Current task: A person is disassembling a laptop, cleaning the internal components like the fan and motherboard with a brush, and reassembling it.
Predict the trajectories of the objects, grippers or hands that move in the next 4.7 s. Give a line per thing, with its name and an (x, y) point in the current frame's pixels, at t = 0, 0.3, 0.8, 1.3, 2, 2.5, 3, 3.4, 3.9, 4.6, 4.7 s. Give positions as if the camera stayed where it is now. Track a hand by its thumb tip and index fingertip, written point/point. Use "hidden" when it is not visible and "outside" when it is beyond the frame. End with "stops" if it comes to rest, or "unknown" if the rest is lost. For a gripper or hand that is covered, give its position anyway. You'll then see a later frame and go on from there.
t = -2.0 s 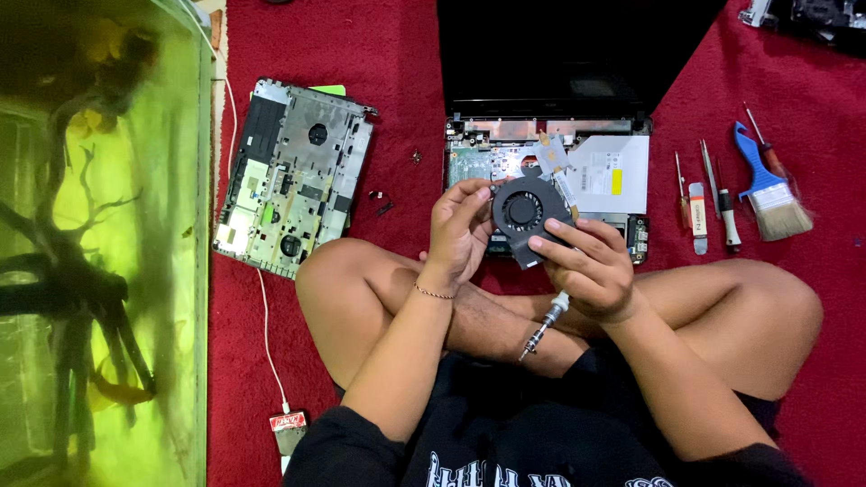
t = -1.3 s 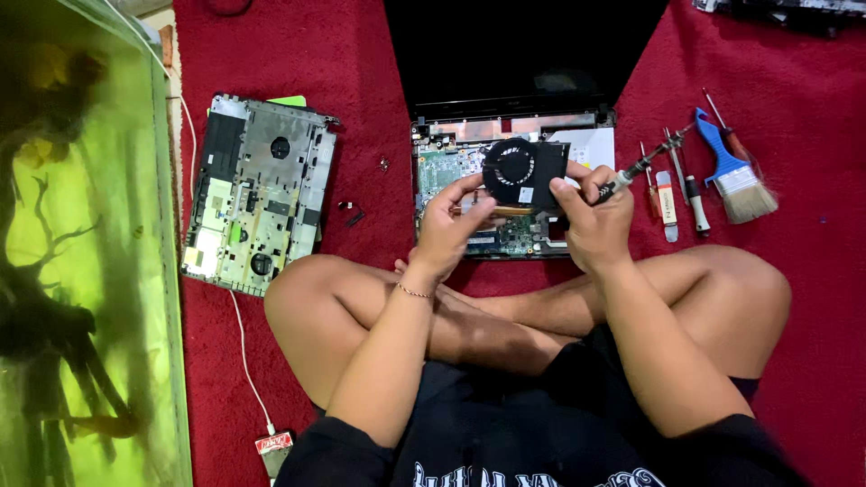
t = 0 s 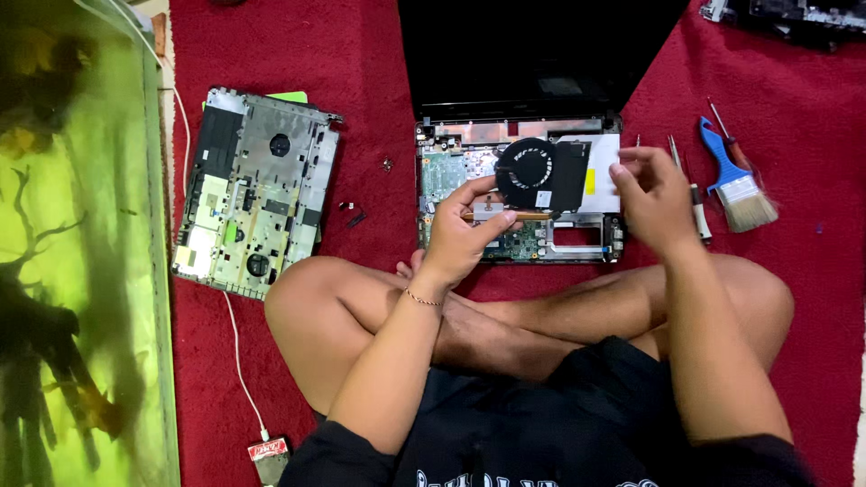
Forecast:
black laptop cooling fan with heatsink: (539, 176) (545, 192) (543, 201) (540, 197) (546, 200) (545, 198) (539, 192) (556, 171) (505, 203) (522, 225) (521, 226)
blue-handled paintbrush: (732, 179) (732, 179) (732, 179) (732, 179) (732, 179) (732, 179) (732, 179) (732, 179) (732, 179) (738, 156) (736, 156)
left hand: (513, 216)/(503, 178) (512, 214)/(516, 189) (509, 209)/(505, 191) (505, 202)/(500, 195) (510, 208)/(510, 203) (494, 198)/(499, 192) (505, 212)/(498, 186) (474, 178)/(478, 161) (505, 209)/(497, 186) (533, 236)/(523, 209) (532, 237)/(522, 210)
right hand: (613, 169)/(619, 152) (575, 194)/(580, 167) (565, 194)/(564, 171) (566, 194)/(562, 172) (573, 191)/(572, 175) (573, 190)/(570, 173) (567, 197)/(576, 174) (574, 197)/(614, 172) (514, 231)/(515, 232) (725, 167)/(739, 146) (741, 168)/(750, 149)

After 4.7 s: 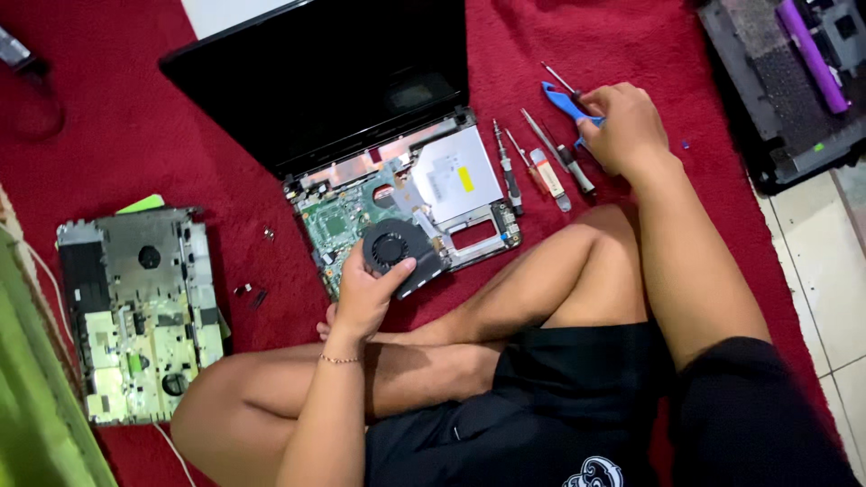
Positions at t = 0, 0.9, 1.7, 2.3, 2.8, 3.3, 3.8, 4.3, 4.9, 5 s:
black laptop cooling fan with heatsink: (399, 253) (394, 229) (355, 221) (357, 224) (352, 216) (365, 227) (320, 225) (342, 314) (338, 312) (309, 262)
blue-handled paintbrush: (574, 111) (501, 196) (463, 238) (442, 234) (405, 286) (489, 196) (480, 200) (483, 245) (627, 265) (521, 281)
left hand: (411, 260)/(396, 237) (408, 240)/(382, 201) (340, 226)/(332, 212) (345, 225)/(319, 205) (341, 225)/(320, 216) (351, 231)/(348, 213) (316, 237)/(303, 211) (308, 334)/(331, 245) (305, 324)/(319, 247) (287, 263)/(284, 220)
right hand: (581, 121)/(584, 101) (480, 197)/(488, 185) (454, 218)/(463, 230) (428, 234)/(425, 236) (419, 276)/(421, 272) (459, 195)/(463, 207) (482, 184)/(487, 177) (489, 244)/(510, 232) (534, 204)/(561, 181) (531, 268)/(490, 262)

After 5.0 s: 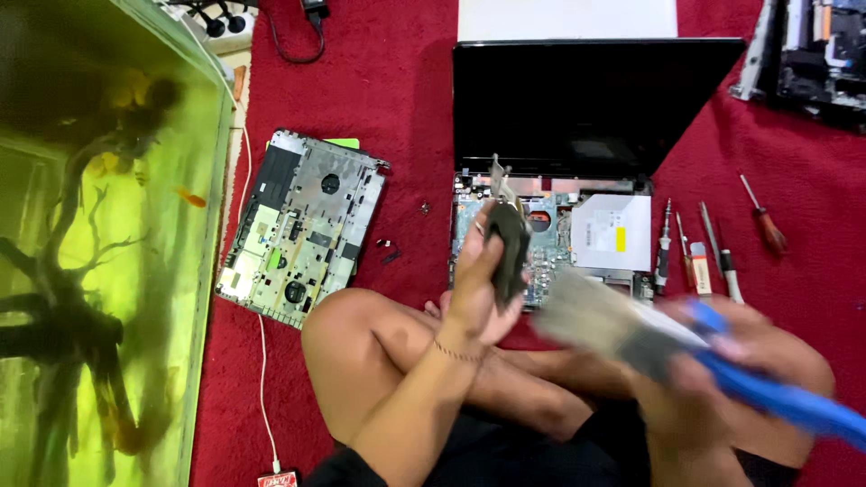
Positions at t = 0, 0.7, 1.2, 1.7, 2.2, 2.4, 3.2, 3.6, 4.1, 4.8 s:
black laptop cooling fan with heatsink: (507, 248) (490, 203) (490, 206) (497, 212) (506, 200) (515, 198) (525, 202) (534, 190) stops
blue-handled paintbrush: (697, 354) (636, 224) (643, 235) (675, 226) (617, 233) (583, 246) (618, 206) (581, 230) (562, 242) (653, 201)
left hand: (501, 239)/(496, 204) (487, 192)/(482, 166) (486, 199)/(480, 169) (494, 205)/(477, 171) (501, 206)/(448, 166) (517, 213)/(462, 167) (518, 222)/(501, 193) (516, 214)/(518, 186) (507, 215)/(513, 189) (500, 206)/(507, 182)
right hand: (714, 346)/(656, 324) (616, 218)/(635, 216) (605, 228)/(633, 230) (635, 214)/(664, 226) (603, 225)/(619, 213) (606, 233)/(613, 228) (584, 205)/(594, 194) (565, 229)/(566, 220) (558, 237)/(557, 236) (600, 203)/(609, 194)

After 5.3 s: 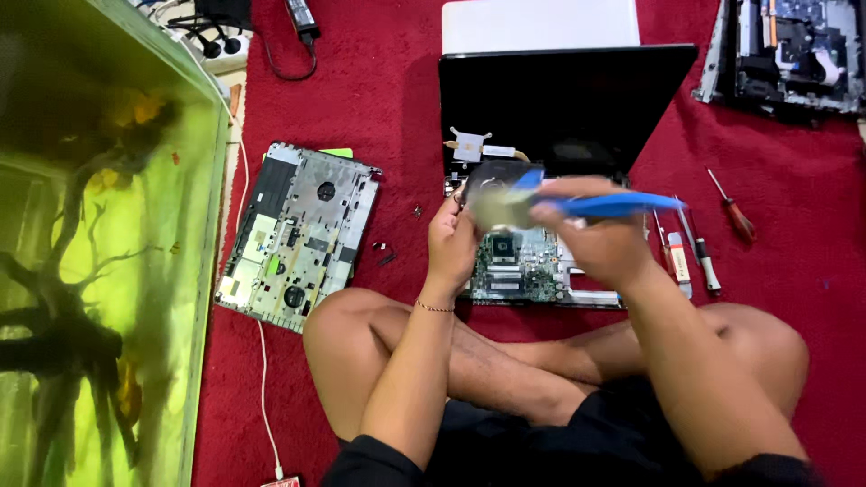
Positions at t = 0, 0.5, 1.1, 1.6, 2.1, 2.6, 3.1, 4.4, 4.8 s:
black laptop cooling fan with heatsink: (495, 183) (494, 182) (499, 191) (483, 200) (442, 229) (413, 231) (421, 228) (439, 218) (438, 216)
blue-handled paintbrush: (562, 206) (531, 195) (563, 174) (588, 194) (553, 231) (511, 230) (519, 194) (559, 213) (525, 218)
left hand: (469, 203)/(471, 180) (475, 202)/(476, 181) (471, 203)/(474, 186) (449, 201)/(451, 184) (428, 210)/(437, 188) (391, 209)/(398, 189) (395, 207)/(398, 194) (418, 207)/(410, 188) (416, 207)/(407, 190)
right hand: (534, 199)/(535, 193) (543, 191)/(538, 184) (559, 173)/(554, 169) (566, 199)/(573, 189) (546, 233)/(549, 223) (498, 234)/(502, 224) (502, 204)/(506, 198) (548, 223)/(550, 215) (531, 209)/(535, 201)

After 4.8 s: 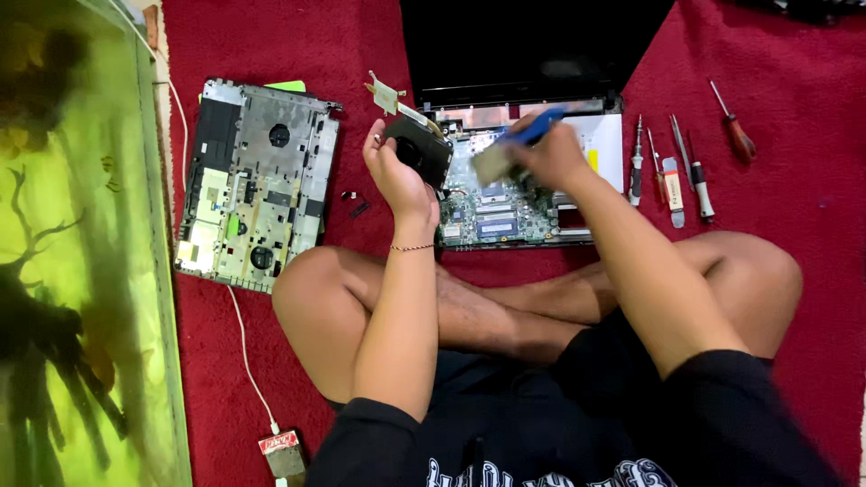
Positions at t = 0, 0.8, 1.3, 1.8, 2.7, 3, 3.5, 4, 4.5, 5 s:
black laptop cooling fan with heatsink: (417, 149) (398, 149) (446, 129) (487, 138) (479, 151) (435, 129) (505, 154) (517, 164) (554, 136) (520, 133)
blue-handled paintbrush: (516, 145) (567, 116) (614, 128) (753, 116) (736, 144) stops
small thin screwdriver with orange handle: (656, 168) (656, 168) (656, 168) (656, 168) (656, 168) (672, 156) (597, 165) (611, 127) (631, 133) (542, 208)
left hand: (390, 141)/(378, 120) (376, 143)/(359, 128) (420, 129)/(401, 120) (473, 144)/(459, 124) (463, 142)/(450, 127) (413, 121)/(405, 112) (484, 145)/(476, 132) (488, 155)/(488, 142) (500, 153)/(509, 158) (499, 159)/(486, 137)
right hand: (521, 133)/(526, 124) (548, 118)/(551, 117) (590, 135)/(594, 131) (727, 122)/(751, 103) (676, 153)/(689, 148) (668, 173)/(687, 183) (574, 163)/(591, 158) (553, 157)/(584, 165) (570, 146)/(600, 160) (521, 183)/(538, 201)

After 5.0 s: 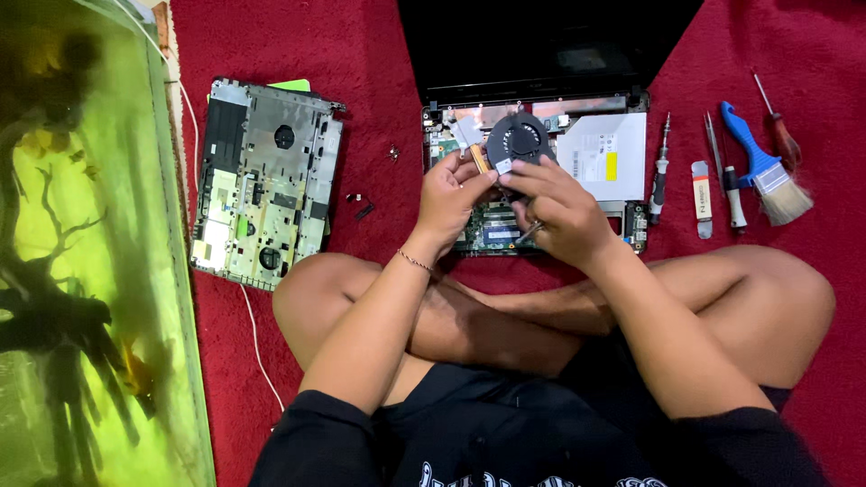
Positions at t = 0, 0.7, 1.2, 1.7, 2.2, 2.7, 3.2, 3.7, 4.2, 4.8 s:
black laptop cooling fan with heatsink: (516, 146) (585, 120) (542, 155) stops
small thin screwdriver with orange handle: (529, 233) (688, 119) (608, 129) (597, 130) stops
left hand: (494, 171)/(483, 147) (454, 144)/(435, 117) (480, 203)/(482, 184) (482, 206)/(484, 189) (483, 206)/(484, 193) (482, 208)/(485, 197) (485, 207)/(492, 195) (480, 202)/(486, 192) (482, 197)/(486, 195) (487, 194)/(487, 193)
right hand: (513, 201)/(530, 220) (614, 121)/(648, 137) (576, 143)/(592, 149) (564, 148)/(579, 152) (558, 154)/(584, 155) (559, 158)/(584, 156) (561, 157)/(585, 158) stops

